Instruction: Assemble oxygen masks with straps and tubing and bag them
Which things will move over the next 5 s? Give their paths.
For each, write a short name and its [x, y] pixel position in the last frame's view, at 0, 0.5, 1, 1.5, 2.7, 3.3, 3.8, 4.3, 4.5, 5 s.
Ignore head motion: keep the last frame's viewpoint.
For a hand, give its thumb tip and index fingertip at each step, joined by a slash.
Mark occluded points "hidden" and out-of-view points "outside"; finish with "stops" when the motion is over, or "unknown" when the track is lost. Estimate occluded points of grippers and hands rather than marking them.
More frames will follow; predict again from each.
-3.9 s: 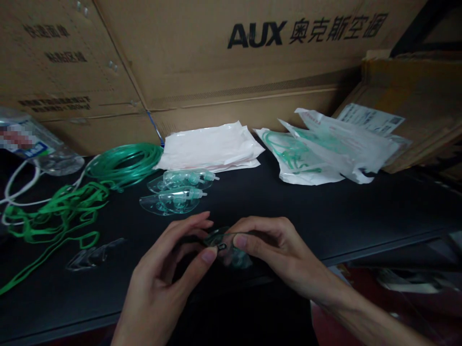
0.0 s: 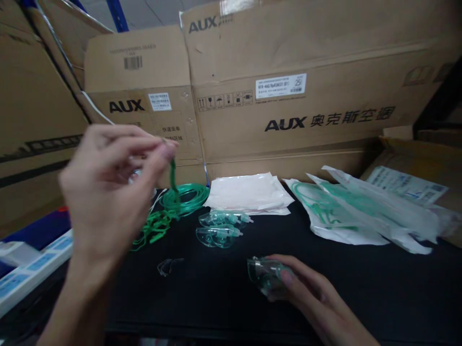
clear green oxygen mask: [266, 275] [281, 254] [286, 253] [288, 251] [288, 254] [279, 250] [277, 253] [290, 253] [287, 256] [287, 257]
green elastic strap: [173, 192] [241, 280] [248, 273] [251, 276] [248, 277] [239, 284] [240, 290] [214, 260] [233, 301] [241, 306]
left hand: [187, 165]/[185, 161] [261, 230]/[265, 228] [269, 245]/[277, 245] [276, 256]/[284, 260] [277, 265]/[282, 253] [276, 271]/[290, 255] [271, 266]/[283, 259] [288, 278]/[304, 258] [253, 264]/[262, 248] [185, 250]/[198, 259]
right hand: [280, 269]/[264, 262] [292, 250]/[278, 249] [294, 251]/[280, 241] [293, 253]/[285, 245] [286, 262]/[286, 249] [287, 268]/[283, 264] [305, 264]/[303, 266] [295, 267]/[290, 243] [291, 256]/[286, 245] [294, 254]/[286, 245]

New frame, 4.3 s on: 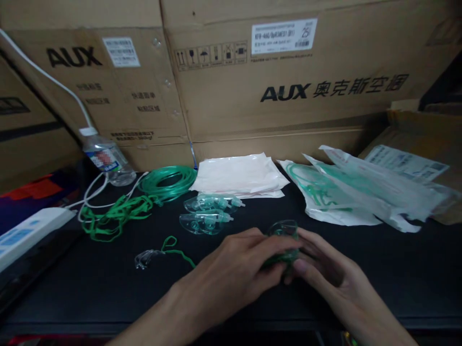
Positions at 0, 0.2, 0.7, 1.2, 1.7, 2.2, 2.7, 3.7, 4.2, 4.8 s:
clear green oxygen mask: [284, 240] [280, 243] [281, 243] [287, 242] [298, 250] [297, 256] [289, 272] [285, 264] [275, 257] [277, 249]
green elastic strap: [189, 261] [218, 314] [227, 304] [234, 312] [251, 293] [254, 296] [248, 298] [277, 310] [274, 310] [267, 258]
left hand: [282, 267]/[300, 245] [243, 256]/[253, 237] [166, 239]/[182, 248] [178, 225]/[185, 218] [262, 241]/[269, 242] [268, 238]/[276, 241] [268, 252]/[285, 242] [277, 268]/[284, 254] [264, 266]/[273, 257] [273, 261]/[269, 241]
right hand: [290, 255]/[284, 228] [285, 243]/[279, 231] [288, 241]/[279, 230] [291, 245]/[281, 227] [296, 261]/[296, 241] [290, 274]/[295, 248] [287, 293]/[286, 250] [287, 262]/[285, 259] [295, 256]/[292, 262] [288, 262]/[277, 237]

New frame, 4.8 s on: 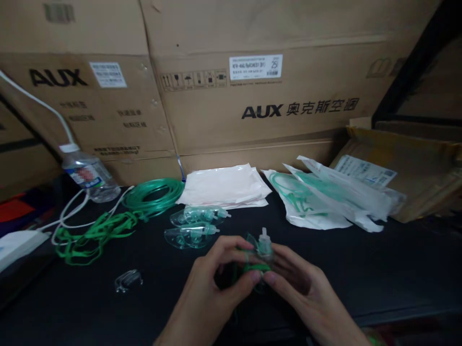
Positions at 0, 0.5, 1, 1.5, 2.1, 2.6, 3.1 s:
clear green oxygen mask: [258, 258] [273, 249] [307, 231] [294, 234] [294, 238] stops
green elastic strap: [249, 267] [246, 249] [260, 242] [264, 245] stops
green oxygen tubing: hidden hidden hidden [162, 192] [123, 165] [117, 158] [118, 153]
left hand: [255, 270]/[252, 251] [269, 293]/[270, 278] [192, 223]/[194, 216] [174, 193]/[170, 189] [123, 144]/[127, 151] [113, 131]/[114, 136] [84, 109]/[89, 114]
right hand: [266, 270]/[258, 246] [287, 243]/[277, 229] [319, 227]/[311, 220] [304, 230]/[293, 222] [303, 229]/[291, 224] stops

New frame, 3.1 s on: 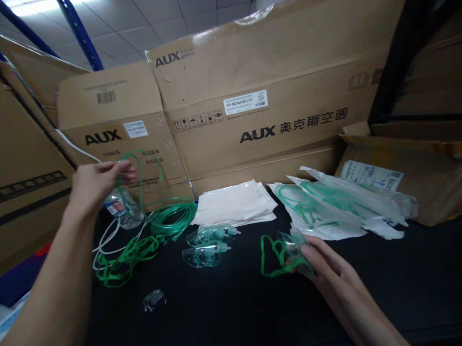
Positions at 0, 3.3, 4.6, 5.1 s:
clear green oxygen mask: [296, 252] [293, 259] [204, 177] hidden
green elastic strap: [271, 259] [270, 269] [215, 201] hidden
green oxygen tubing: [143, 187] [153, 159] [171, 210] [181, 200]
left hand: [121, 159]/[124, 162] [90, 77]/[115, 96] [196, 176]/[200, 175] [179, 231]/[183, 220]
right hand: [302, 244]/[292, 237] [299, 250]/[285, 242] [192, 166]/[192, 170] unknown

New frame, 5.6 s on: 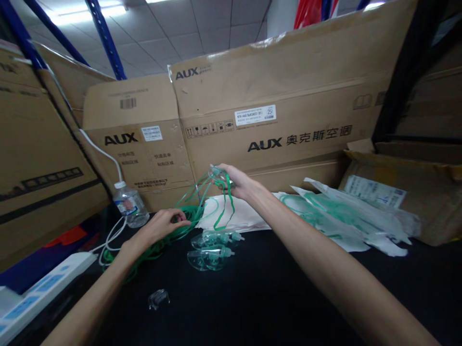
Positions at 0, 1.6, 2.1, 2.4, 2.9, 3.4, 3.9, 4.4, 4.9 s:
clear green oxygen mask: hidden hidden [382, 325] [371, 314] [364, 306] [357, 300] [349, 294] [333, 282] [354, 324]
green elastic strap: hidden hidden outside outside outside outside [414, 345] [388, 340] outside
green oxygen tubing: [191, 204] [301, 303] [305, 302] [301, 306] [300, 307] [302, 308] [304, 312] [277, 316] [269, 299]
left hand: [192, 223]/[186, 224] [265, 293]/[251, 264] [266, 266]/[264, 242] [258, 268]/[270, 254] [270, 253]/[284, 249] [285, 242]/[284, 244] [295, 253]/[296, 249] [296, 269]/[310, 282] outside/[299, 318]

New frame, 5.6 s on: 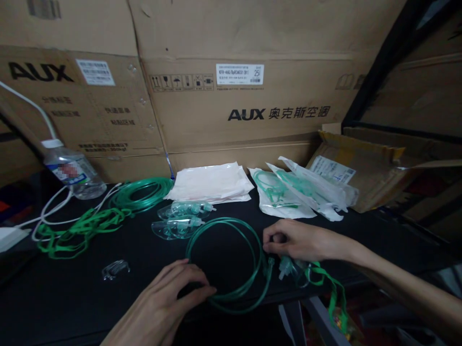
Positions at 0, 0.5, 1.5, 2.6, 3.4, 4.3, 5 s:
clear green oxygen mask: [296, 269] [303, 287] [282, 335] [273, 323] [290, 272] [286, 276] [278, 285]
green elastic strap: [334, 296] [329, 301] hidden hidden [311, 300] [297, 325] [289, 341]
green oxygen tubing: [227, 264] [224, 258] [233, 252] [224, 264] [246, 283] [245, 285] [245, 287]
left hand: [183, 291]/[216, 292] [233, 303]/[242, 307] [243, 264]/[255, 265] [213, 238]/[216, 225] [254, 265]/[261, 262] [259, 271]/[266, 270] [246, 272]/[260, 283]
right hand: [265, 248]/[273, 256] [275, 265]/[257, 266] [264, 307]/[254, 303] [246, 294]/[237, 285] [286, 260]/[276, 258] [264, 273]/[261, 280] [266, 283]/[254, 289]

